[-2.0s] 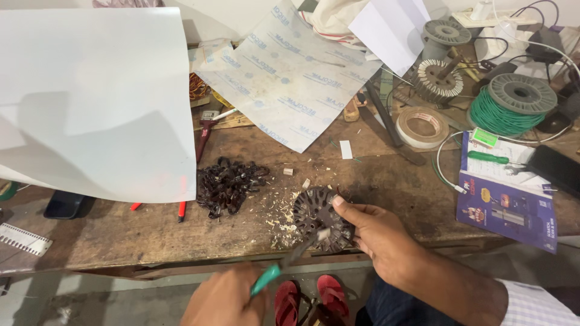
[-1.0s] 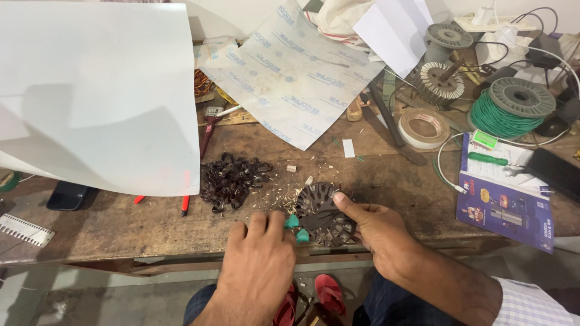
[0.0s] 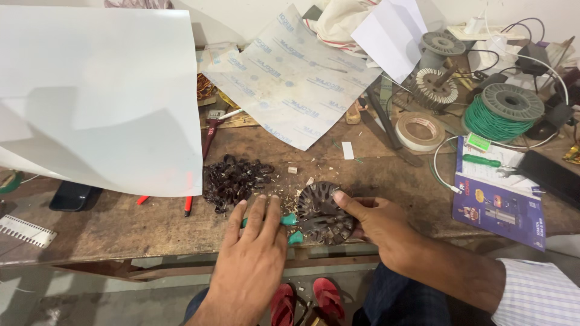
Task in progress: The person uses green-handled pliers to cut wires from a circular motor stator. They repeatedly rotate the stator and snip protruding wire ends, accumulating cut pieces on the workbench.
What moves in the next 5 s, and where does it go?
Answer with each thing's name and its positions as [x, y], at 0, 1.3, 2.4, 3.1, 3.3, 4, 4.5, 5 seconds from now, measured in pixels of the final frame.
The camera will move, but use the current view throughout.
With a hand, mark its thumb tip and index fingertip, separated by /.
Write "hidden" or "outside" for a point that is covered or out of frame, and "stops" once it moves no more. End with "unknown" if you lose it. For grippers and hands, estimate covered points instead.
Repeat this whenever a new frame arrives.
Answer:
green-handled pliers: [294, 228] [311, 225] [285, 246] [306, 227] [308, 224] [302, 229] [286, 225] [297, 214]
left hand: [279, 246]/[274, 231] [297, 243]/[281, 245] [267, 273]/[270, 253] [290, 247]/[283, 242] [293, 243]/[282, 242] [285, 253]/[273, 260] [271, 241]/[266, 231] [277, 236]/[271, 229]
right hand: [341, 198]/[344, 210] [339, 193]/[346, 204] [345, 196]/[348, 200] [345, 193]/[346, 200] [345, 194]/[351, 201] [342, 192]/[344, 202] [347, 195]/[349, 201] [347, 195]/[350, 199]

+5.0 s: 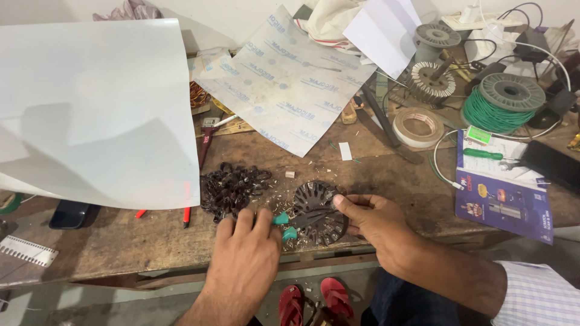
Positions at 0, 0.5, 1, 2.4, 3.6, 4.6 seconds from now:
green-handled pliers: [288, 224] [267, 272] [285, 224] [294, 230] [287, 245] [293, 230]
left hand: [268, 247]/[263, 240] [257, 270]/[247, 272] [264, 242]/[262, 234] [275, 254]/[273, 247] [264, 268]/[262, 266] [271, 249]/[263, 249]

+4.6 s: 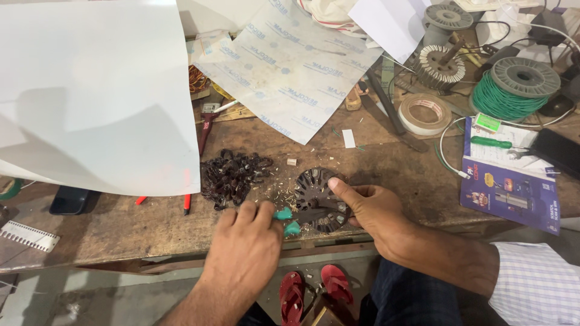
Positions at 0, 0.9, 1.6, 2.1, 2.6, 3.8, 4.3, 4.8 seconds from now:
green-handled pliers: [292, 218] [271, 264] [290, 223] [267, 256] [285, 226] [263, 265] [278, 244] [266, 271]
left hand: [269, 238]/[262, 237] [246, 290]/[253, 277] [269, 247]/[269, 231] [251, 273]/[245, 260] [267, 243]/[262, 235] [241, 281]/[239, 280] [256, 272]/[263, 261] [238, 297]/[243, 292]
right hand: [334, 184]/[344, 201] [329, 207]/[332, 205] [337, 195]/[345, 203] [334, 195]/[344, 206] [335, 191]/[345, 206] [336, 187]/[337, 206] [337, 194]/[342, 203] [339, 197]/[343, 197]

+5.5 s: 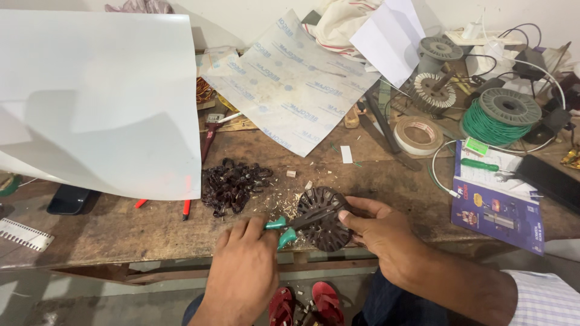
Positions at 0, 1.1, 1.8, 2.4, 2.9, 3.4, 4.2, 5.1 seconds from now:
green-handled pliers: [286, 228] [280, 243] [287, 241] [274, 277] [285, 233] [296, 225] [274, 276] [301, 223]
left hand: [266, 252]/[271, 238] [254, 275]/[261, 257] [259, 266]/[262, 264] [252, 302]/[256, 288] [264, 263]/[269, 250] [276, 248]/[278, 245] [254, 291]/[258, 284] [281, 252]/[282, 247]

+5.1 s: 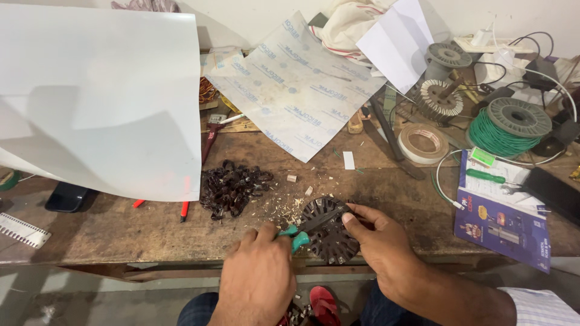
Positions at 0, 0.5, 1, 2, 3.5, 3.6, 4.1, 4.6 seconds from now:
green-handled pliers: [299, 233] [285, 249] [269, 298] [295, 237] [297, 262] [272, 267] [300, 241] [310, 234]
left hand: [278, 262]/[279, 257] [262, 282]/[259, 276] [258, 315]/[250, 308] [271, 267]/[278, 250] [279, 293]/[275, 283] [255, 296]/[255, 296] [280, 266]/[282, 250] [295, 259]/[282, 258]

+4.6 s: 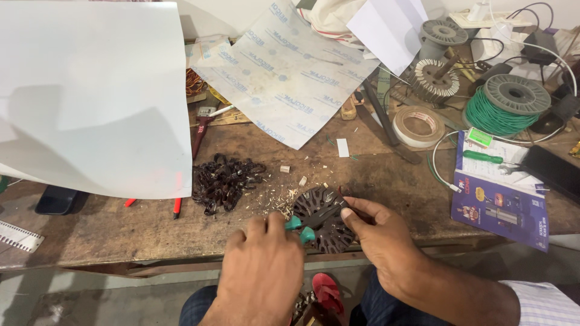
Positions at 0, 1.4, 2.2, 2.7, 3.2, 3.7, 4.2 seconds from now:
green-handled pliers: [303, 226] [308, 238] [315, 231] [289, 229] [297, 231] [305, 225] [283, 228]
left hand: [288, 252]/[275, 252] [301, 268]/[287, 278] [294, 259]/[285, 268] [272, 254]/[272, 243] [283, 250]/[280, 239] [290, 252]/[282, 237] [242, 263]/[236, 264]

